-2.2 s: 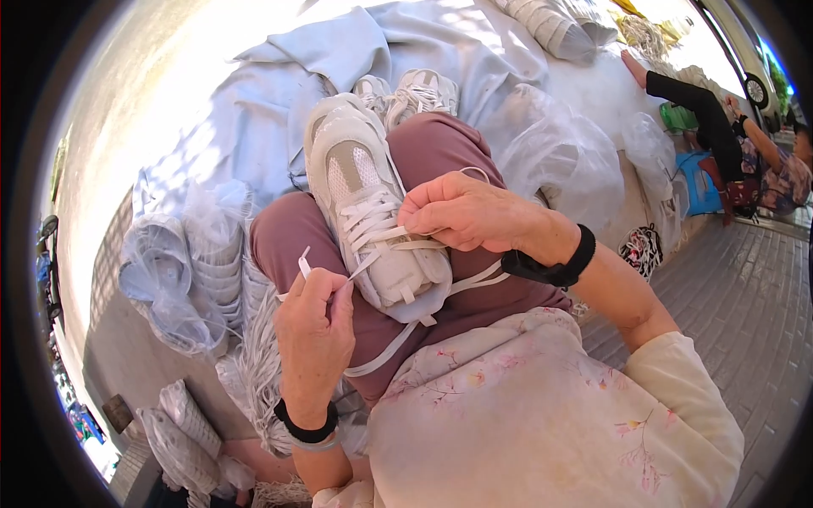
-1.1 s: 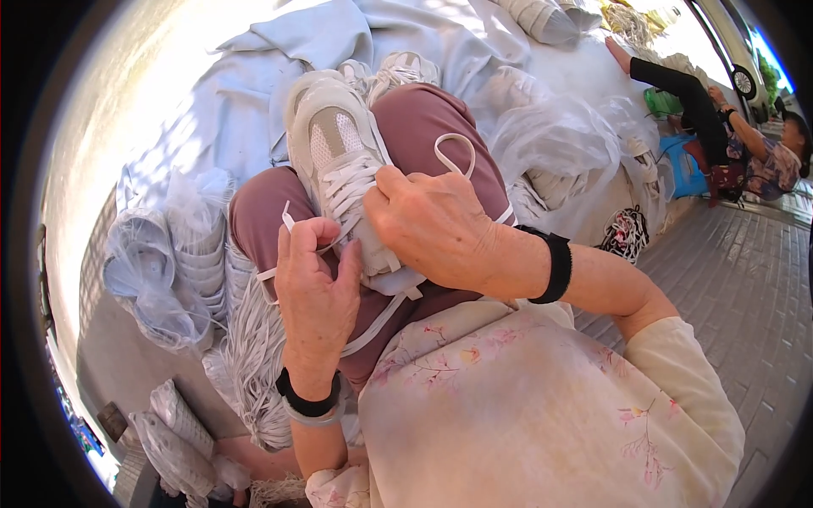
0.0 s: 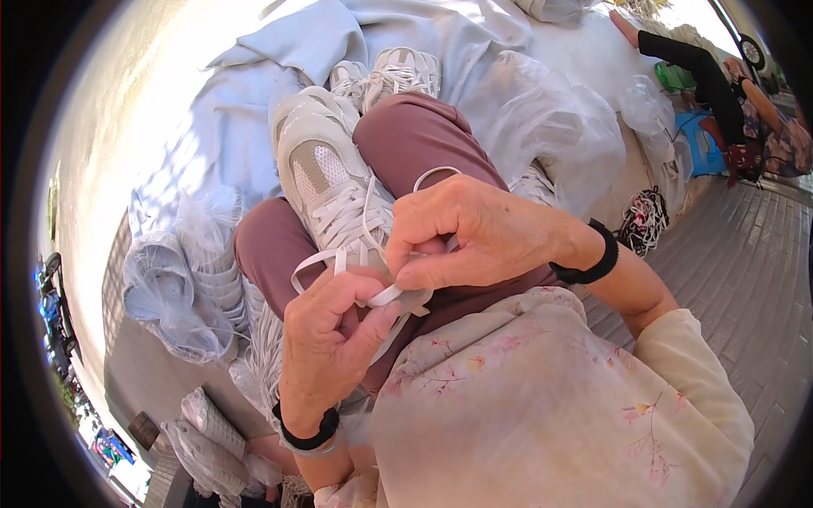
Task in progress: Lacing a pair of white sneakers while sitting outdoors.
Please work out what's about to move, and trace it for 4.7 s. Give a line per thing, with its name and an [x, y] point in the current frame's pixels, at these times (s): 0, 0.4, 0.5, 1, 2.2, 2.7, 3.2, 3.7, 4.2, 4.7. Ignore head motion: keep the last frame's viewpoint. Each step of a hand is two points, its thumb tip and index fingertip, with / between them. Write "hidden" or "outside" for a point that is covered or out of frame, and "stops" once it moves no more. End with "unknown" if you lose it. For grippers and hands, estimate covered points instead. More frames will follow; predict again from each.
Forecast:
white flat shoelace: [362, 248] [359, 242] [356, 236] [347, 234] [354, 238] [345, 247] [355, 240] [359, 235] [363, 238] [355, 236]
left hand: [384, 311]/[379, 296] [336, 292]/[335, 270] [336, 289]/[338, 267] [361, 290]/[356, 278] [315, 290]/[310, 283] [204, 371]/[193, 365] [330, 287]/[318, 276] [340, 280]/[329, 278] [347, 299]/[334, 296] [341, 268]/[335, 258]
right hand: [410, 281]/[419, 274] [453, 199]/[448, 196] [423, 225]/[413, 217] [383, 248]/[395, 239] [395, 243]/[388, 235] [379, 250]/[366, 246] [408, 263]/[411, 240] [444, 225]/[436, 220] [464, 186]/[465, 167] [396, 248]/[391, 227]

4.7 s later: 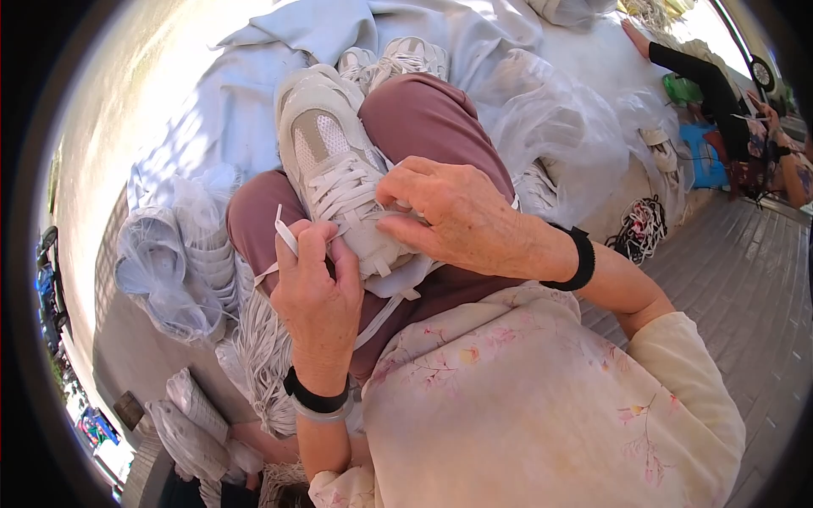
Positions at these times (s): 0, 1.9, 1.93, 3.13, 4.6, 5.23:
right hand: [393, 223]/[391, 201] [444, 197]/[446, 193] [443, 197]/[446, 192] [411, 221]/[414, 212] [392, 222]/[403, 206] [382, 230]/[384, 213]

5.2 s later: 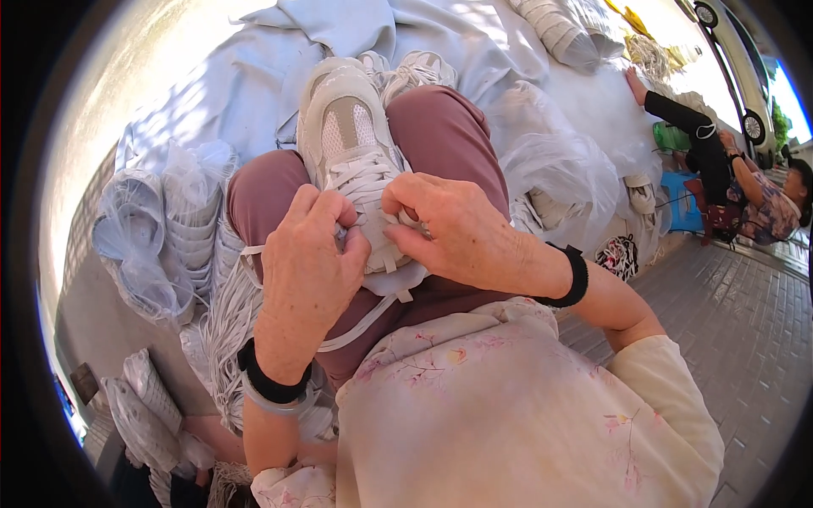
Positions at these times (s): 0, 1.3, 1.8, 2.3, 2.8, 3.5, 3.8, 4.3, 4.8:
white flat shoelace: [366, 196] [371, 196] [364, 193] [369, 203] [371, 206] [381, 202] [368, 214] stops
left hand: [348, 230]/[344, 218] [356, 226]/[352, 221] [354, 221]/[349, 219] [344, 245]/[348, 226] [305, 234]/[307, 217] [296, 261]/[297, 236] [315, 280]/[304, 259] [319, 280]/[318, 273] [310, 249]/[315, 247]
right hand: [394, 229]/[398, 213] [403, 210]/[406, 198] [393, 218]/[393, 204] [437, 221]/[439, 214] [452, 196]/[450, 187] [477, 158]/[466, 143] [413, 219]/[415, 208] [470, 194]/[462, 180] [489, 237]/[491, 229]

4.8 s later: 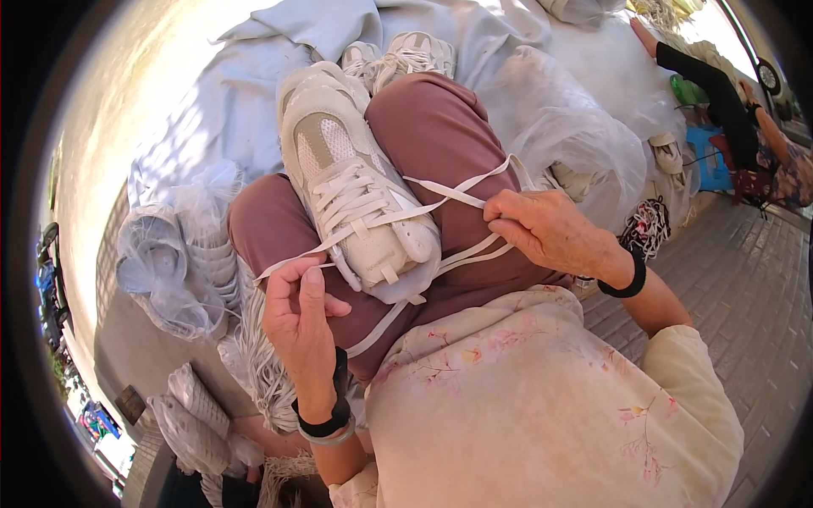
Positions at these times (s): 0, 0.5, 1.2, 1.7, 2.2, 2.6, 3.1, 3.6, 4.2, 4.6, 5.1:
left hand: [310, 269]/[317, 264] [315, 266]/[317, 261] [317, 263]/[320, 256] [323, 256]/[322, 251] [322, 254]/[324, 248] [353, 275]/[317, 248] [332, 266]/[330, 248] [339, 258]/[335, 255] [389, 240]/[381, 228] [402, 229]/[384, 215] [388, 240]/[387, 237]
right hand: [496, 229]/[498, 220] [489, 200]/[498, 178] [443, 256]/[439, 249] [432, 221]/[435, 213] [419, 206]/[422, 201] [431, 216]/[431, 211] [411, 228]/[412, 199] [417, 248]/[416, 196] [425, 227]/[412, 212] [422, 232]/[406, 215] [421, 245]/[400, 202]

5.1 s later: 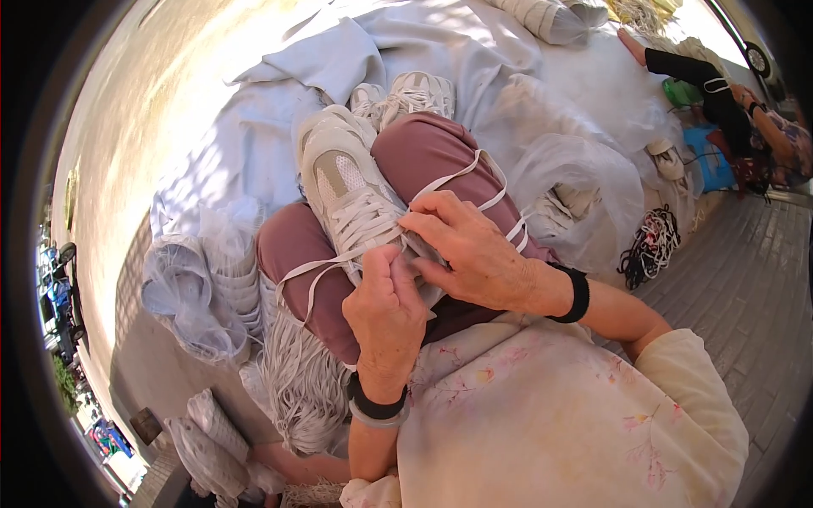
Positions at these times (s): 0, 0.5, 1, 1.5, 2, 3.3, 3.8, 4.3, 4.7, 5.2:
white sneaker: [360, 207] [360, 211] [360, 211] [360, 211] [357, 207] [371, 203] [360, 208] [371, 196] [368, 161] [360, 207]
white flat shoelace: [372, 237] [388, 267] [387, 252] [397, 275] [388, 263] [396, 252] [385, 247] [387, 241] [396, 248] [407, 258]
left hand: [397, 257]/[395, 254] [471, 458]/[482, 443] [381, 262]/[424, 269] [498, 373]/[501, 369] [346, 261]/[346, 254] [358, 262]/[348, 259] [351, 261]/[344, 248] [402, 266]/[399, 264] [458, 245]/[454, 251] [480, 334]/[484, 345]
right hand: [427, 262]/[406, 224] [443, 342]/[442, 339] [483, 440]/[443, 452] [407, 313]/[409, 333] [404, 313]/[403, 337] [425, 304]/[423, 295] [414, 297]/[406, 287] [420, 366]/[423, 359] [404, 289]/[403, 279] [426, 293]/[385, 292]

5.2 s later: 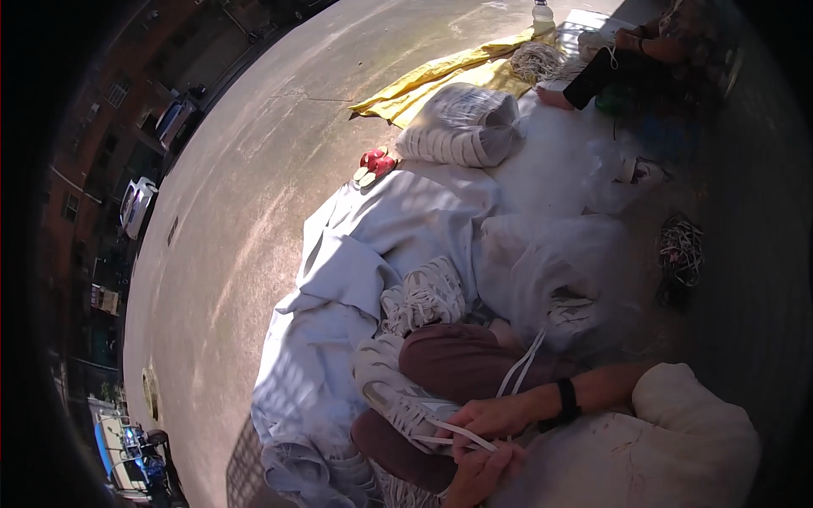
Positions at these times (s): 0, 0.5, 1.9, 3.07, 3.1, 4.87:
white flat shoelace: [438, 427] [424, 435] [424, 429] [427, 431] [427, 431] [421, 431]
left hand: [504, 453]/[517, 457] outside [427, 450]/[409, 442] [374, 478]/[365, 470] [368, 481]/[357, 472] [412, 467]/[414, 456]
right hand: [452, 443]/[434, 449] [479, 346]/[477, 355] [449, 427]/[438, 406] [499, 391]/[486, 400] [501, 394]/[488, 402] [448, 423]/[435, 420]

